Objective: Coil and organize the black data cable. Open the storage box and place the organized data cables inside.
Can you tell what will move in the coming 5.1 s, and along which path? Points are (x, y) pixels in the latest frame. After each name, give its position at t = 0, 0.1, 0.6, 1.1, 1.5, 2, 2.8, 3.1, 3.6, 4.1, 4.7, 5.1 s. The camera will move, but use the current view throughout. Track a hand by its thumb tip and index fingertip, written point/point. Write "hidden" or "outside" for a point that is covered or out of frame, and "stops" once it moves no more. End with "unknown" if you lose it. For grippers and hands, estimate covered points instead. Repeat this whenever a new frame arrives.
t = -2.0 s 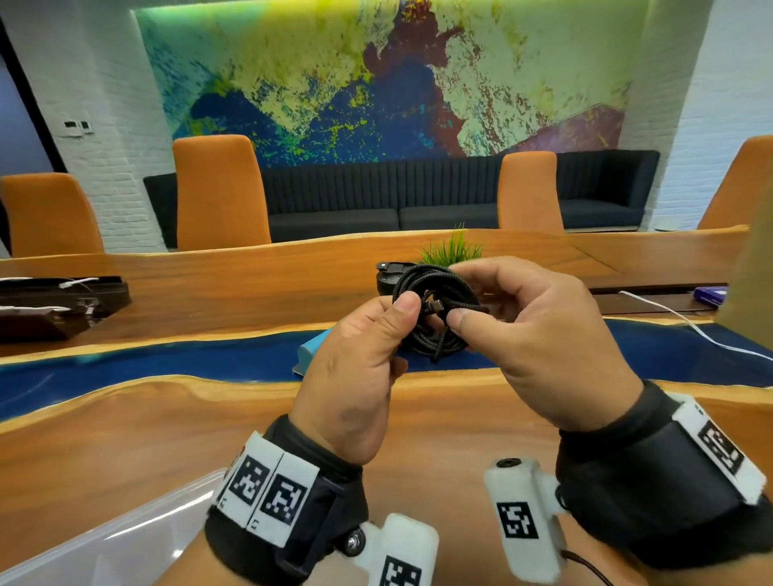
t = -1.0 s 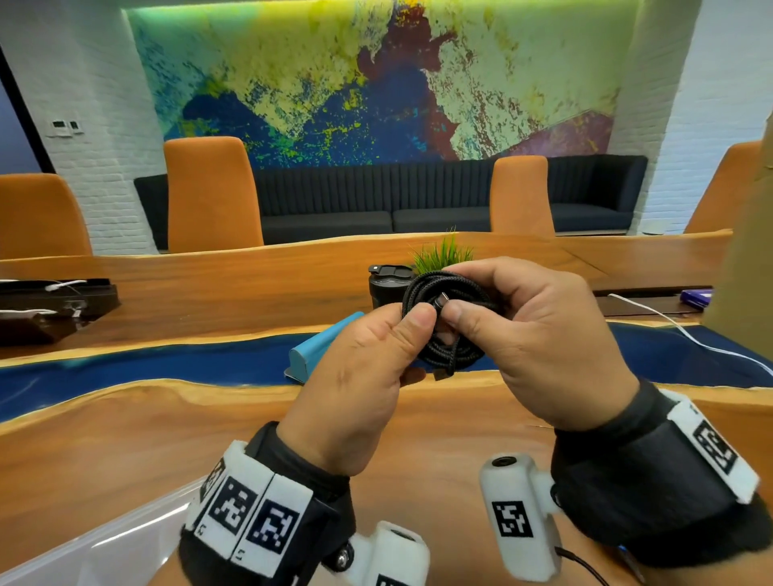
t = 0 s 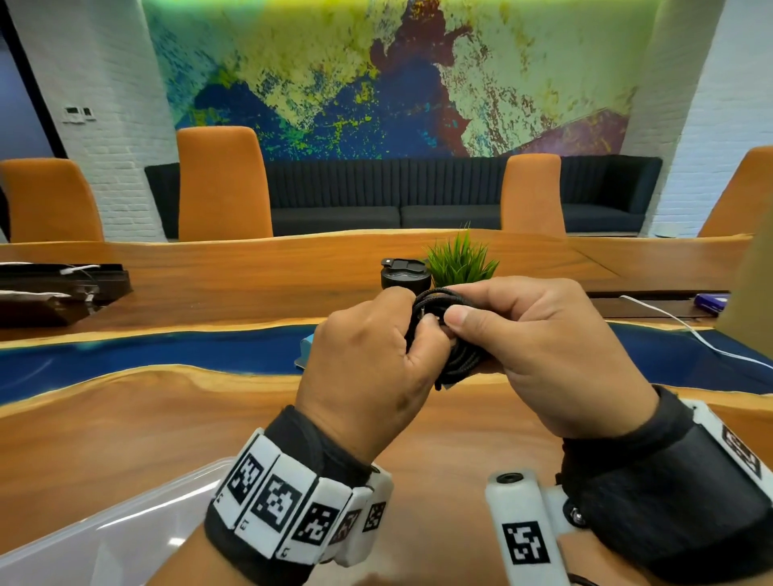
thick black coiled cable: (449, 337) (448, 336) (438, 340) (430, 338) (464, 352) (558, 410) (559, 431) (560, 439) stops
clear plastic storage box: (115, 538) (115, 538) (115, 538) (115, 538) (115, 538) (115, 538) (115, 538) outside (360, 492) (414, 477) (423, 485) (423, 498)
left hand: (431, 310)/(417, 328) (430, 311)/(423, 321) (413, 322)/(443, 315) (414, 317)/(427, 298) (400, 308)/(395, 283) (430, 315)/(439, 305) (280, 217)/(300, 219) (231, 230)/(250, 240) (327, 413)/(322, 410) (325, 483)/(341, 429) (324, 468)/(335, 469) (327, 476)/(322, 475)
right hand: (457, 314)/(433, 301) (455, 315)/(432, 298) (444, 322)/(425, 297) (447, 328)/(436, 315) (480, 337)/(476, 338) (580, 396)/(583, 399) (277, 509)/(264, 443) outside/(148, 505) (488, 500)/(459, 425) (494, 492)/(487, 441) (526, 486)/(511, 468) (513, 470)/(498, 433)

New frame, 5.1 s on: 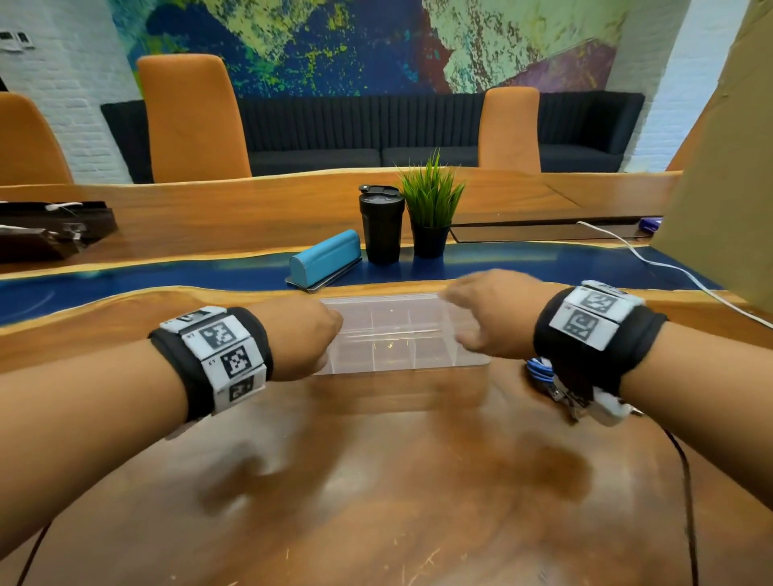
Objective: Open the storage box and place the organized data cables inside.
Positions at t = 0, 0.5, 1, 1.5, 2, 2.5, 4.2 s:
thick black coiled cable: (502, 320) (502, 320) (502, 320) (502, 320) (506, 318) (467, 236) (332, 377)
clear plastic storage box: (389, 335) (381, 357) (371, 357) (373, 345) (370, 347) (368, 347) (373, 353)
left hand: (319, 341)/(315, 340) (304, 261)/(300, 272) (276, 327)/(279, 334) (266, 287)/(276, 292) (263, 275)/(278, 282) (274, 299)/(282, 296) (271, 289)/(279, 295)
right hand: (459, 328)/(451, 308) (457, 339)/(457, 349) (460, 326)/(444, 331) (487, 256)/(475, 259) (511, 335)/(526, 312) (471, 240)/(479, 244) (550, 334)/(563, 328)

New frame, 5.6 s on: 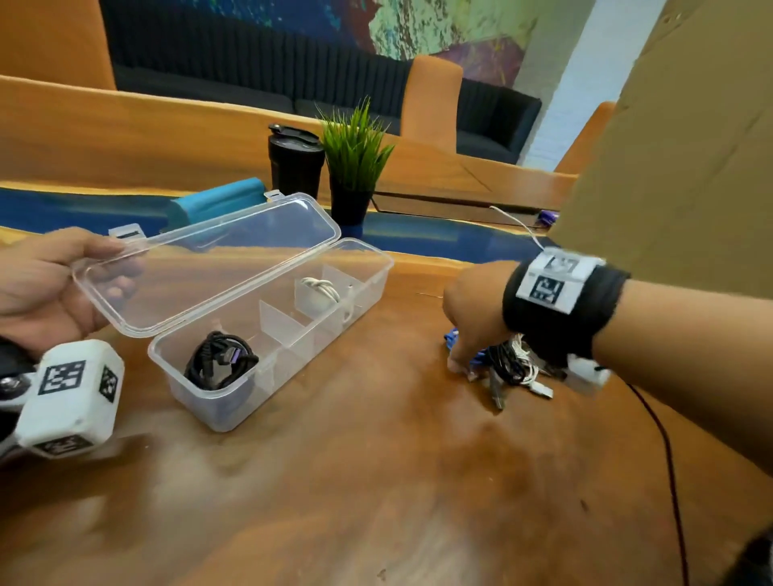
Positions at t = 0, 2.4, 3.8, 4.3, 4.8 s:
blue coiled cable: (461, 347) (358, 265) stops
black coiled cable: (502, 365) (479, 353) (306, 303) stops
small white coiled cable: (529, 378) (529, 378) (529, 378) (506, 363) (407, 201)
right hand: (445, 369)/(475, 338) (484, 361)/(466, 344) (519, 266)/(515, 269) (509, 376)/(517, 381) (427, 194)/(424, 205)

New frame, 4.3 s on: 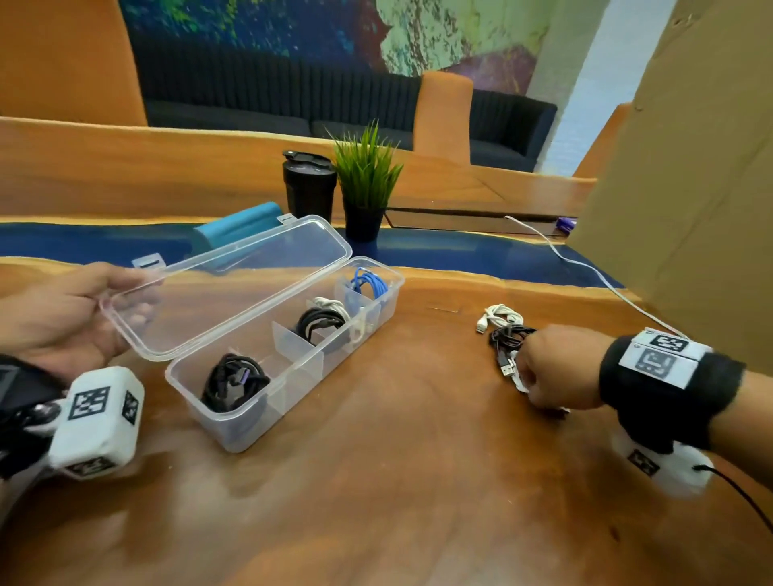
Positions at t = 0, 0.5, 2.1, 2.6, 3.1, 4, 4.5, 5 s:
small white coiled cable: (521, 378) (412, 220) (353, 295) (363, 291) stops
thin black coiled cable: (507, 340) (507, 340) (507, 340) (507, 340) (482, 329) (337, 289) stops
off-white coiled cable: (546, 362) (546, 362) (546, 362) (546, 362) (546, 362) (546, 362) (546, 362) (531, 335)
right hand: (525, 391)/(534, 396) (433, 212)/(431, 222) (369, 282)/(362, 283) (495, 278)/(489, 279) (491, 340)/(499, 339) (343, 294)/(365, 287) (525, 233)/(525, 234) (534, 335)/(543, 329)

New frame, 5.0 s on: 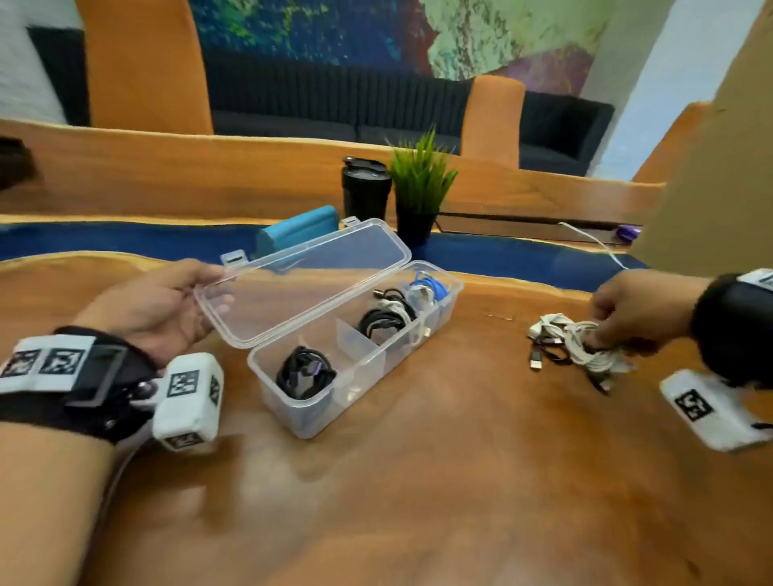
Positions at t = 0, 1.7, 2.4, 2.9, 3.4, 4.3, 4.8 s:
clear plastic storage box: (356, 346) (354, 347) (339, 350) (345, 348) (351, 346) (352, 345) (344, 351)
off-white coiled cable: (594, 348) (332, 351) stops
white coiled cable: (553, 326) (545, 317) (316, 340) (325, 338) stops
small black bundled cable: (599, 379) (599, 379) (599, 379) (599, 379) (592, 368) (366, 301) (390, 322)
left hand: (239, 272)/(255, 277) (220, 278)/(232, 278) (217, 267)/(228, 271) unknown
right hand: (596, 348)/(606, 342) (529, 306)/(542, 310) (329, 328)/(338, 331) (547, 254)/(544, 253) (599, 363)/(612, 363) (356, 289)/(359, 281) (402, 257)/(390, 261)

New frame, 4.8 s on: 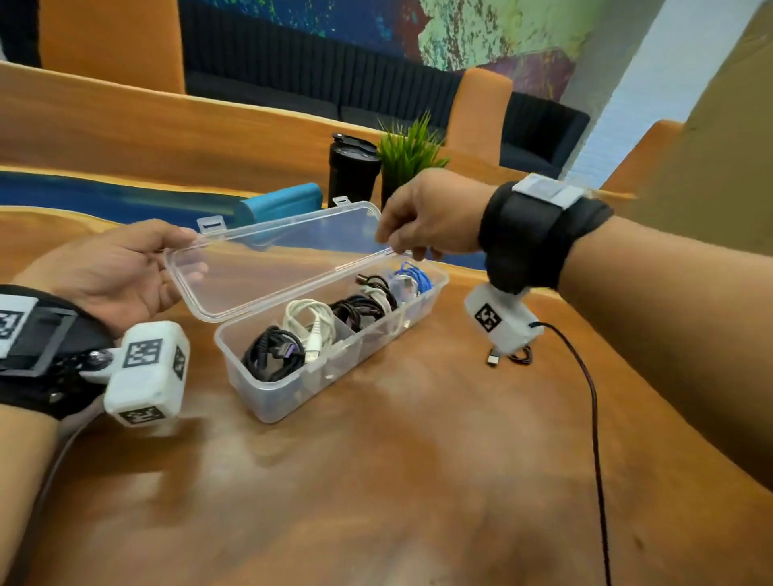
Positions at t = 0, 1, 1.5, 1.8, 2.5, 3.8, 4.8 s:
clear plastic storage box: (332, 333) (340, 328) (334, 328) (338, 326) (338, 332) (411, 333) (410, 338)
short black looped cable: (515, 355) (370, 255) (260, 343) (264, 352) (274, 353) (320, 308) hidden
left hand: (199, 231)/(205, 239) (199, 235)/(206, 243) (200, 235)/(206, 244) (202, 236)/(206, 244) (200, 232)/(213, 238) (317, 283)/(335, 278) (329, 358)/(320, 316)
right hand: (397, 242)/(385, 245) (372, 265)/(372, 267) (244, 356)/(255, 351) (262, 356)/(256, 352) (273, 330)/(265, 332) (503, 298)/(480, 289) (484, 369)/(479, 316)

